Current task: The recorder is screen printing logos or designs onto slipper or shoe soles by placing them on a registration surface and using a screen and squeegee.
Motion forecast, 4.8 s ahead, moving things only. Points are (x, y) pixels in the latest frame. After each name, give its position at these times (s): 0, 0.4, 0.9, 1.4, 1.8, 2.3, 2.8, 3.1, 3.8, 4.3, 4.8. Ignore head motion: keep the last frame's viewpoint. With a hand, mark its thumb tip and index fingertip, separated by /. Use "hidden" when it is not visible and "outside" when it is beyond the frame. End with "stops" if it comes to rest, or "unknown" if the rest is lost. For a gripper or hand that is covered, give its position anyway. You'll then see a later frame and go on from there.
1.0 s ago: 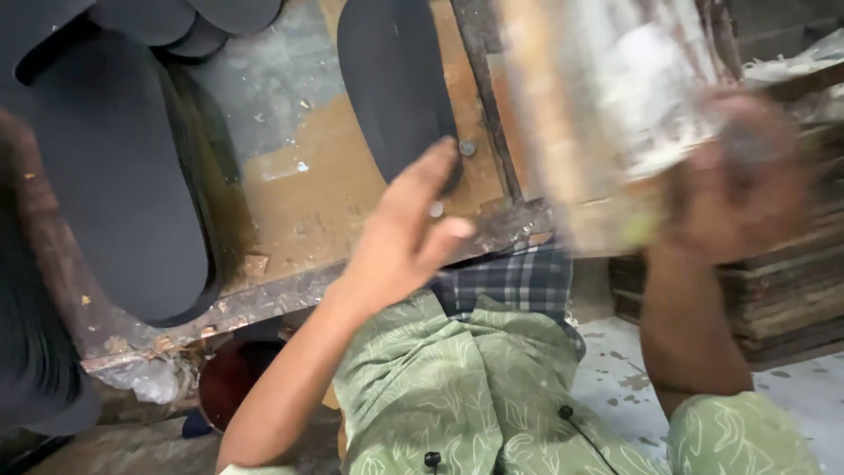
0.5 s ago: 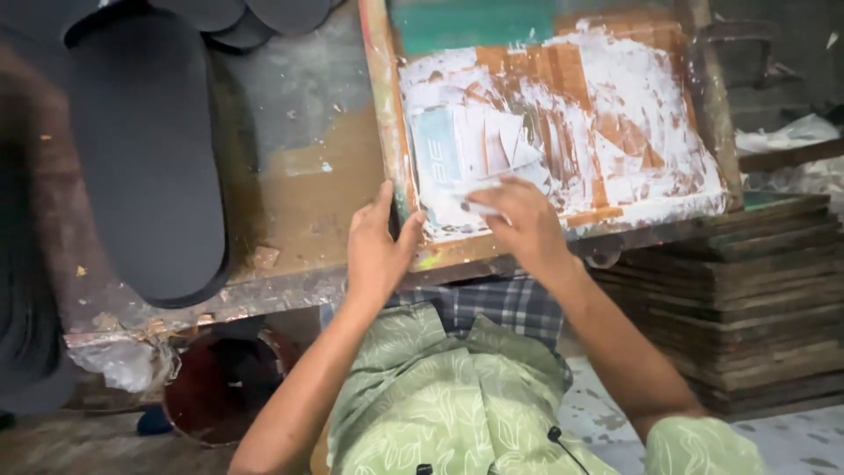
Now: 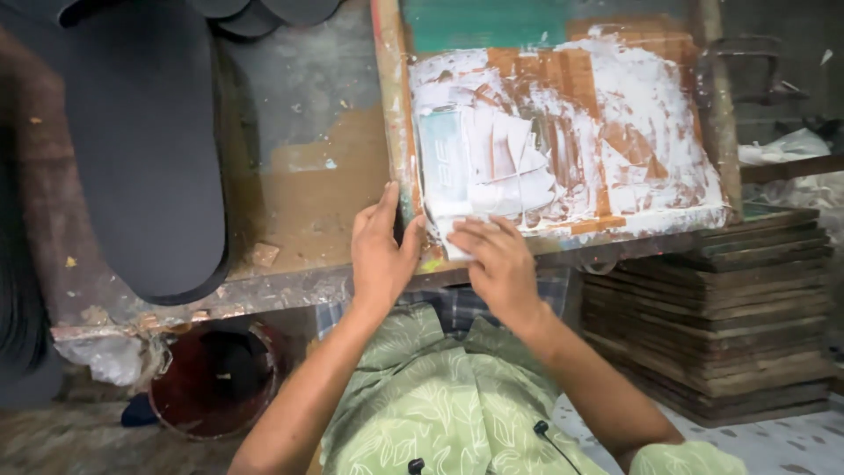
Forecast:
wooden screen printing frame: (559, 112) (620, 117) (737, 129) (688, 114) (693, 141) (728, 169) (566, 118) (561, 124) (587, 106) (772, 101) (754, 122)
small ink-covered squeegee: (459, 237) (633, 204) (818, 160) (749, 95) (777, 138) (811, 154) (505, 243) (467, 163) (584, 220) (843, 164) (827, 161)
black insole: (442, 98) (442, 98) (424, 64) hidden hidden hidden hidden hidden hidden hidden hidden
black insole: (145, 152) (145, 152) (145, 152) (137, 172) (386, 152) (448, 123) (441, 120) (436, 118) (416, 109) (444, 100) hidden
left hand: (421, 221)/(392, 184) (470, 193)/(464, 139) (369, 32)/(367, 36) (250, 277)/(168, 242) (472, 256)/(450, 201) (517, 274)/(501, 207) (433, 221)/(404, 186) (429, 234)/(398, 194) (460, 221)/(455, 167) (392, 82)/(389, 79) (203, 212)/(95, 164)
right hand: (474, 255)/(452, 233) (640, 214)/(646, 193) (831, 217)/(833, 175) (750, 189)/(767, 170) (786, 209)/(794, 178) (812, 231)/(828, 201) (521, 258)/(497, 232) (477, 181)/(461, 159) (586, 228)/(584, 216) (837, 258)/outside unknown

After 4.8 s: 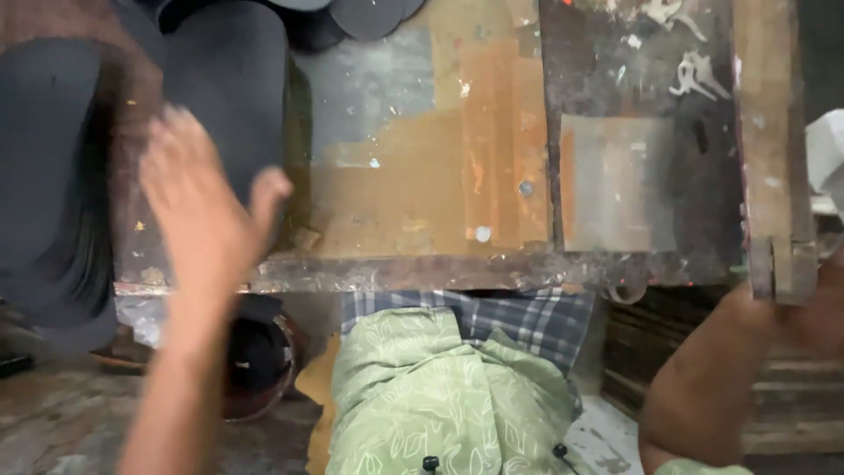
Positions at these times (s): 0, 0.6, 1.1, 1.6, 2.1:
wooden screen printing frame: (781, 157) (752, 178) (767, 197) (743, 176) (626, 132)
small ink-covered squeegee: outside (823, 187) outside (826, 194) (576, 226)
black insole: (227, 125) (459, 114) (496, 138) (492, 131) (466, 117)
left hand: (263, 184)/(189, 128) (526, 231)/(506, 172) (546, 273)/(535, 212) (534, 259)/(530, 198) (485, 221)/(473, 176)

